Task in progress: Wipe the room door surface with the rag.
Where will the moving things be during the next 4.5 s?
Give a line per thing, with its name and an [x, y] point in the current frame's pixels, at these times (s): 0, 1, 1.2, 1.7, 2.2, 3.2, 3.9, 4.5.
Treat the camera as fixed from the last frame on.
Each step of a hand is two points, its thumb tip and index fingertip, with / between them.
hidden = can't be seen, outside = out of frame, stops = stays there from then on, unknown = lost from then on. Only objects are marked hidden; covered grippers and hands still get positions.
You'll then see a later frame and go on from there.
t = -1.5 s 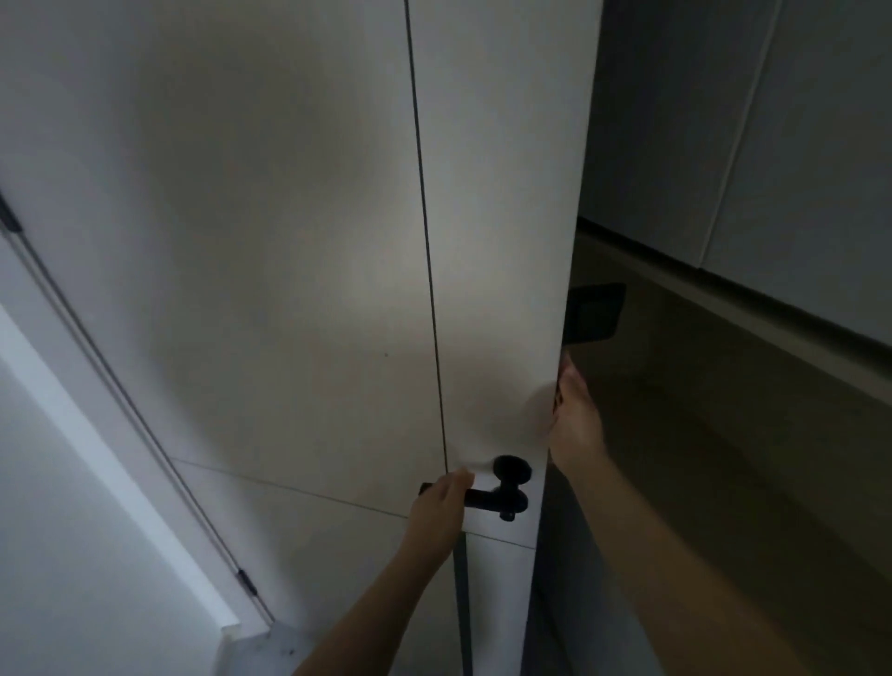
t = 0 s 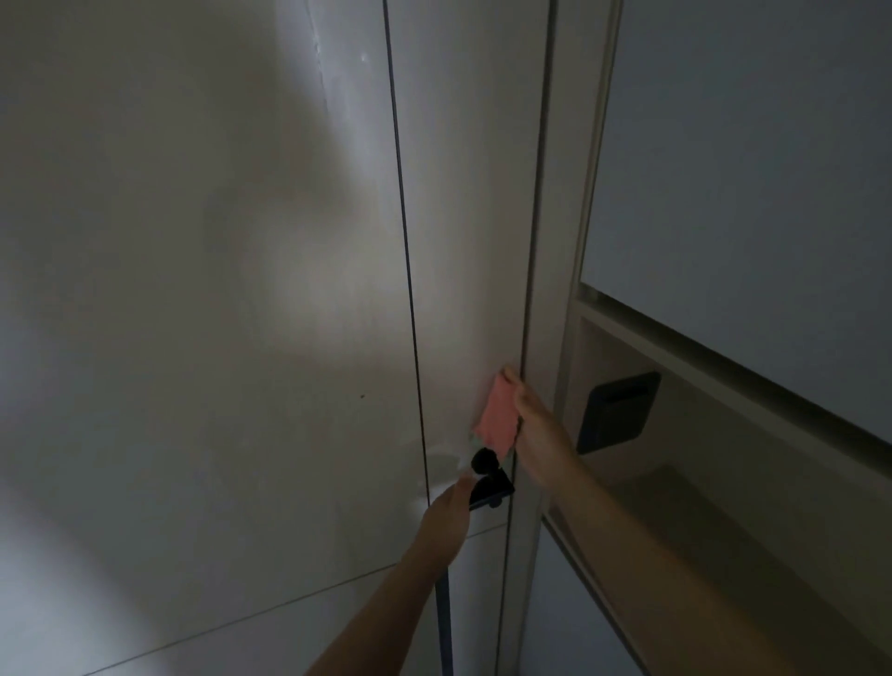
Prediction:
white room door with black handle: [265, 348] outside stops
pink and green rag: [499, 414] [446, 252] [440, 232] [362, 122] outside outside outside outside
left hand: [469, 471]/[480, 478] [439, 251]/[447, 221] [417, 186]/[433, 195] [305, 6]/[306, 31] outside outside outside outside
right hand: [515, 377]/[503, 362] [518, 152]/[484, 178] [506, 155]/[461, 160] [382, 15]/[375, 30] outside outside outside outside

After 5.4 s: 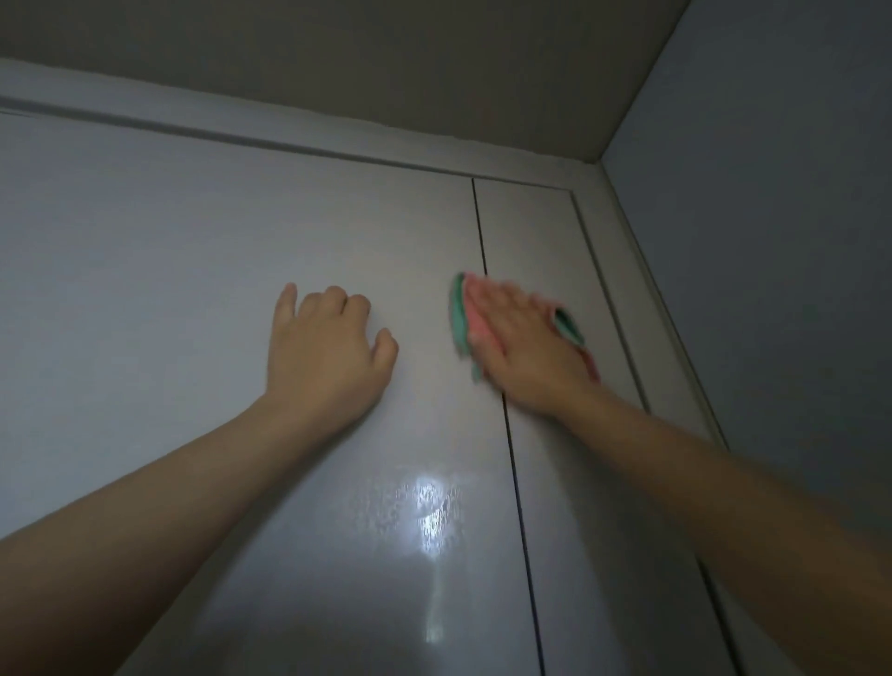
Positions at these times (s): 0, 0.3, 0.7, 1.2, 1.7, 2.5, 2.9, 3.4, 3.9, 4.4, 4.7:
pink and green rag: [519, 328] [547, 357] [543, 259] [495, 241] [307, 232] [75, 230] outside outside outside outside outside
left hand: [380, 328]/[355, 313] [397, 342]/[361, 309] [401, 334]/[358, 324] [337, 312]/[334, 298] outside outside outside outside outside outside outside
right hand: [479, 321]/[474, 274] [499, 348]/[498, 294] [506, 249]/[519, 214] [452, 225]/[468, 192] [241, 209]/[268, 177] outside/[6, 171] outside outside outside outside outside

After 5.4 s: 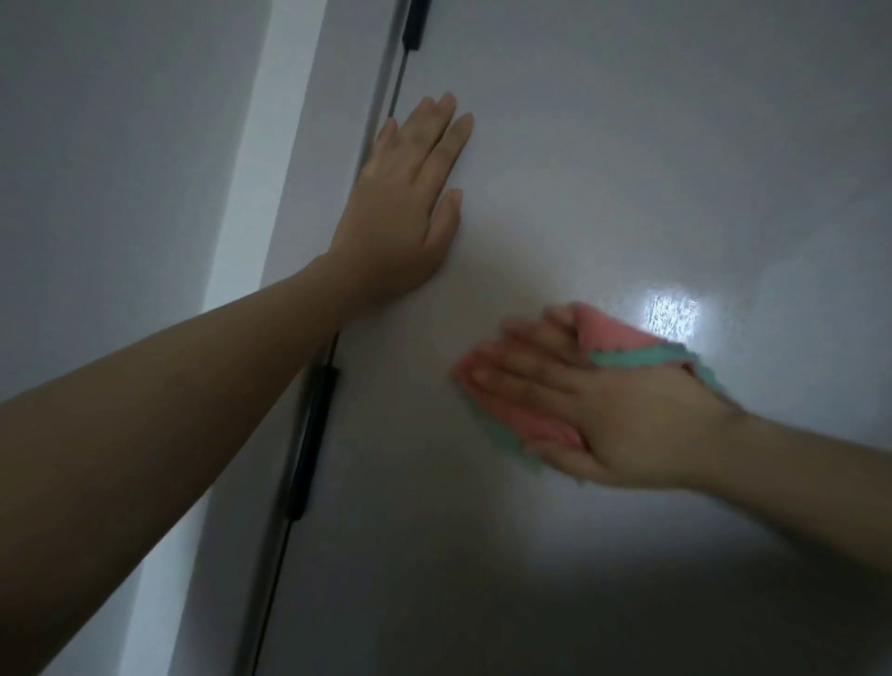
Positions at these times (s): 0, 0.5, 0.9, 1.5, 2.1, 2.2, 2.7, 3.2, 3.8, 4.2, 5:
pink and green rag: [578, 386] [628, 433] [781, 384] outside outside outside outside outside outside outside outside
left hand: [452, 185]/[458, 116] [473, 192]/[458, 129] [649, 150]/[627, 95] [717, 166]/[685, 107] [720, 169]/[689, 103] [717, 166]/[685, 104] [727, 169]/[690, 106] [763, 175]/[726, 109] outside outside outside
right hand: [528, 419]/[486, 349] [575, 469]/[530, 400] [696, 411]/[671, 318] outside/[862, 212] outside outside [819, 422]/[778, 336] [875, 379]/[838, 299] outside outside outside

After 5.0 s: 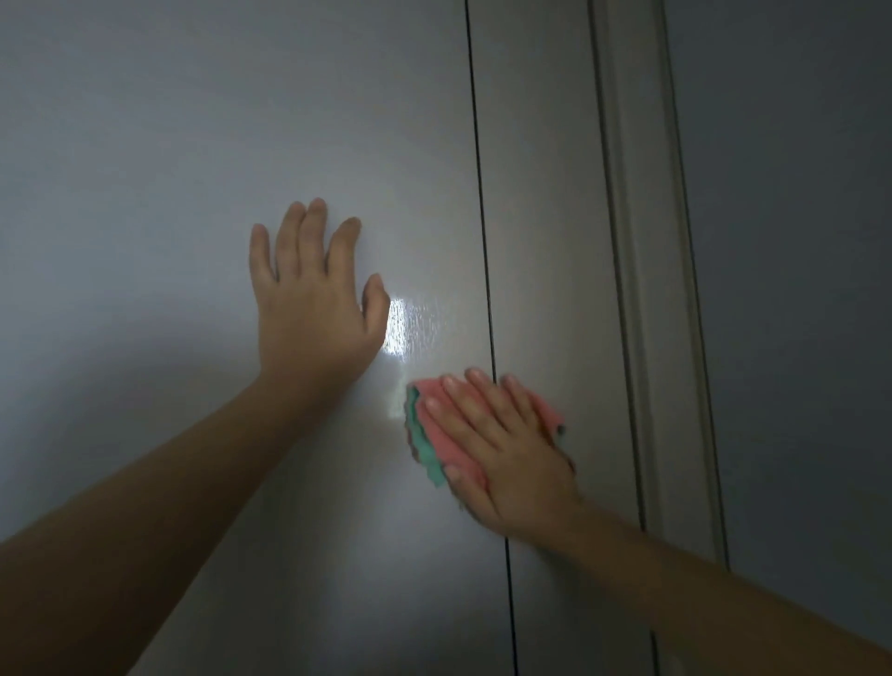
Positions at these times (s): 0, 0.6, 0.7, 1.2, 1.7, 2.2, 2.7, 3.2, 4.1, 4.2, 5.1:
pink and green rag: [484, 435] [531, 313] [554, 279] [545, 346] [501, 386] [419, 490] [294, 534] [190, 603] outside outside outside
left hand: [363, 272]/[337, 220] [359, 274]/[336, 220] [360, 275]/[339, 220] [362, 277]/[341, 220] [366, 279]/[346, 223] [180, 448]/[143, 386] outside outside outside outside outside
right hand: [450, 452]/[435, 388] [494, 328]/[492, 269] [518, 267]/[533, 213] [500, 352]/[508, 292] [454, 389]/[459, 327] [376, 519]/[349, 458] [233, 572]/[200, 509] [137, 646]/[96, 595] outside outside outside

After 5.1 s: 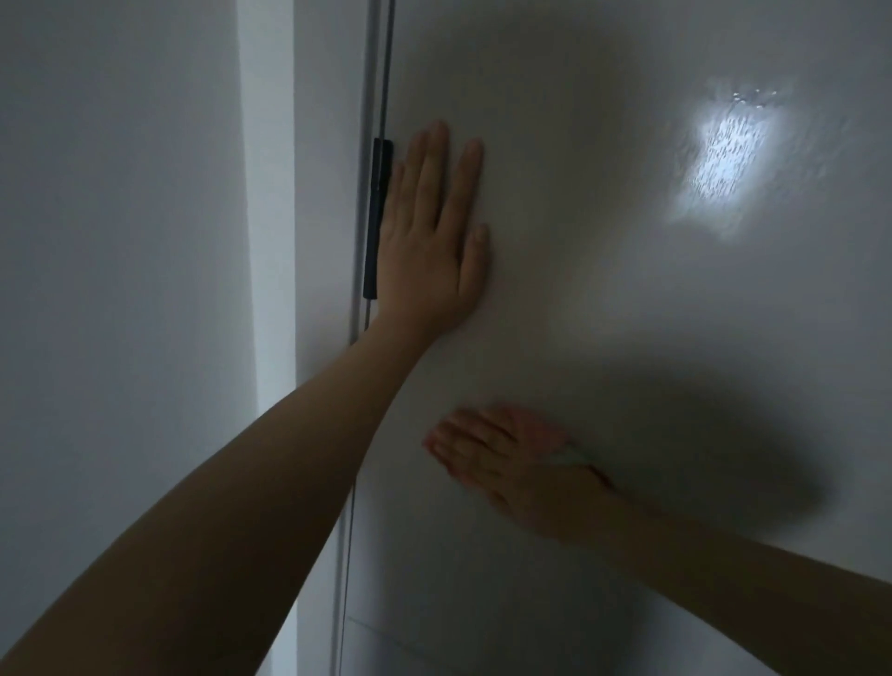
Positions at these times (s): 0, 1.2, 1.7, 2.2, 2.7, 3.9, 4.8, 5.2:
pink and green rag: [509, 449] [740, 408] outside outside outside outside outside outside
left hand: [479, 213]/[462, 147] [552, 348]/[529, 272] [743, 320]/[692, 241] [751, 282]/[711, 206] [751, 289]/[702, 218] outside [785, 618]/[791, 553] [801, 645]/[796, 561]
right hand: [487, 468]/[448, 430] [693, 420]/[659, 365] [891, 500]/[871, 431] [864, 479]/[863, 412] [869, 503]/[865, 437] outside outside outside

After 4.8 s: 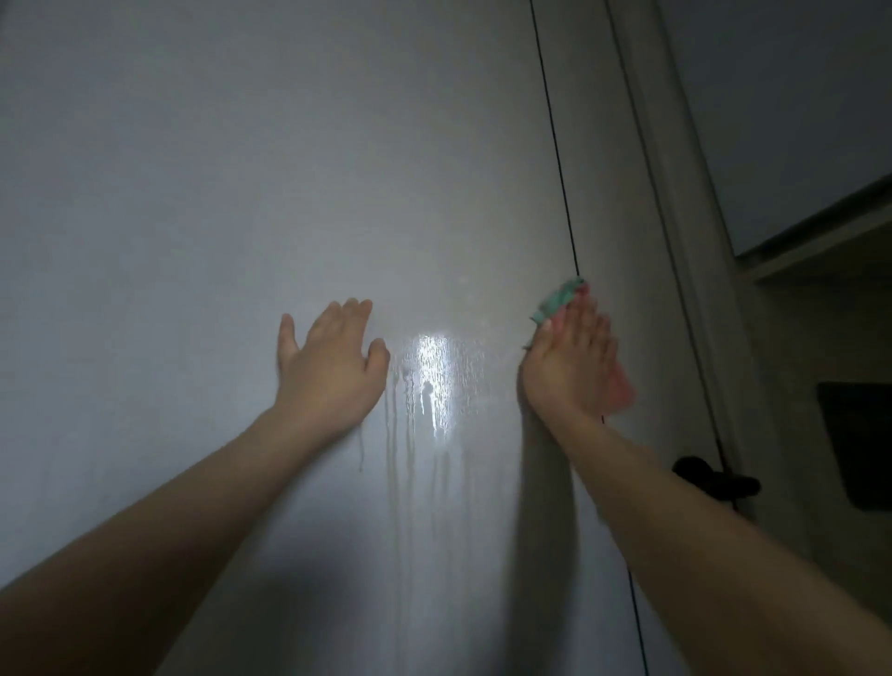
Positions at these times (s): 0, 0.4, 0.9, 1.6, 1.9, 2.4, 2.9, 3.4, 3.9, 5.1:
pink and green rag: [581, 351] [577, 354] [505, 408] [465, 362] [341, 491] [296, 503] [184, 485] [130, 484] [116, 490] outside
left hand: [373, 333]/[361, 291] [392, 350]/[374, 306] [359, 371]/[354, 331] [234, 435]/[228, 383] [109, 476]/[90, 420] outside outside outside outside outside
right hand: [556, 321]/[587, 297] [555, 328]/[581, 299] [462, 413]/[469, 366] [427, 364]/[430, 314] [313, 522]/[288, 466] [264, 537]/[236, 477] [137, 518]/[115, 452] [83, 515]/[59, 453] [58, 530]/[48, 459] outside

